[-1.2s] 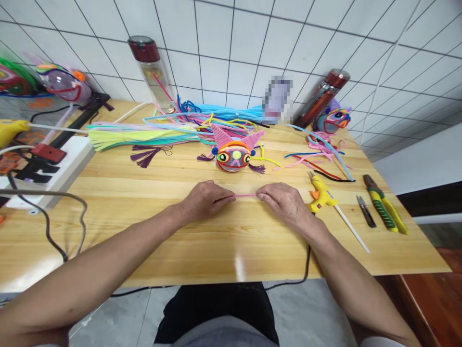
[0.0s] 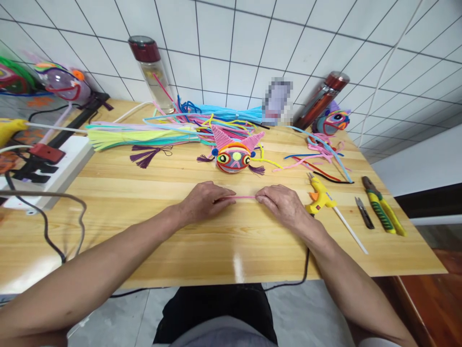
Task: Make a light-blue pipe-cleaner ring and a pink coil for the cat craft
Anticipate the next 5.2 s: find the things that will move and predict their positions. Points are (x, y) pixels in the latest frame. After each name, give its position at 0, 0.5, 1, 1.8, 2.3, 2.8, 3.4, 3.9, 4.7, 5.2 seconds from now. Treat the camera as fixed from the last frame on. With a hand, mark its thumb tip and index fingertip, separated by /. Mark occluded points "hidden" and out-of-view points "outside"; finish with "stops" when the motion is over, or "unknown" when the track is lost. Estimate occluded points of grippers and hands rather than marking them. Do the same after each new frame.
short pink pipe cleaner: (245, 198) (244, 200) (244, 200) (243, 199) (243, 193) (247, 195) (252, 194) (241, 193) (248, 188) (253, 193)
left hand: (233, 200)/(233, 199) (233, 200)/(231, 203) (231, 200)/(233, 202) (232, 199)/(233, 200) (231, 196)/(232, 189) (234, 196)/(231, 196) (237, 194)/(234, 195) (220, 187)/(222, 192) (237, 194)/(239, 189) (243, 193)/(244, 189)
right hand: (258, 197)/(256, 199) (256, 200)/(253, 202) (257, 200)/(253, 202) (256, 198)/(254, 201) (259, 195)/(255, 194) (268, 182)/(264, 184) (279, 172)/(273, 171) (284, 161)/(277, 159) (265, 175)/(260, 173) (267, 177)/(262, 175)

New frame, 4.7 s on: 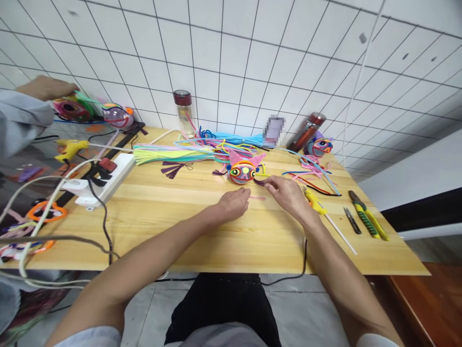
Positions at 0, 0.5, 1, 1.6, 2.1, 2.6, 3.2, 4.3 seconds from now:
short pink pipe cleaner: (253, 197) (257, 201) (247, 197) (248, 209) (248, 210) (248, 204) (246, 205) (246, 198)
yellow hot glue gun: (314, 200) (314, 200) (313, 200) (313, 203) (311, 202) (306, 193) (295, 176) (275, 186)
left hand: (245, 201)/(246, 198) (250, 201)/(250, 198) (239, 200)/(239, 202) (239, 204)/(238, 205) (241, 208)/(238, 207) (239, 202)/(237, 204) (239, 203)/(236, 204) (237, 197)/(238, 200)
right hand: (267, 186)/(263, 184) (269, 187)/(264, 186) (301, 204)/(302, 213) (307, 207)/(313, 222) (306, 207)/(313, 218) unknown

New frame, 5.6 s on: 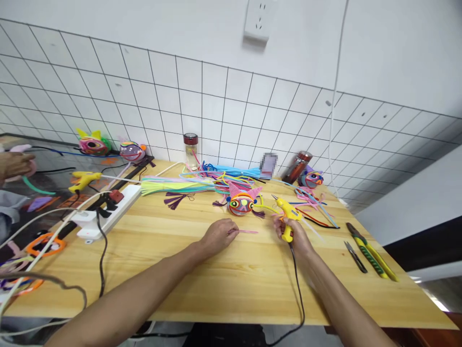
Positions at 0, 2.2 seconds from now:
yellow hot glue gun: (289, 213) (281, 250)
right hand: (282, 219)/(276, 222) outside/(248, 331)

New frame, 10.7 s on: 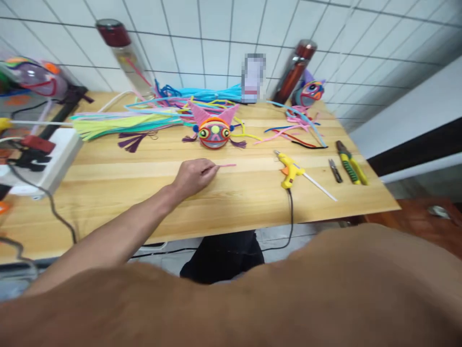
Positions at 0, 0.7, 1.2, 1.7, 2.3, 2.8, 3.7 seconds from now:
short pink pipe cleaner: (224, 166) (214, 169) (214, 159) (220, 157) (222, 157) (218, 153) (215, 154)

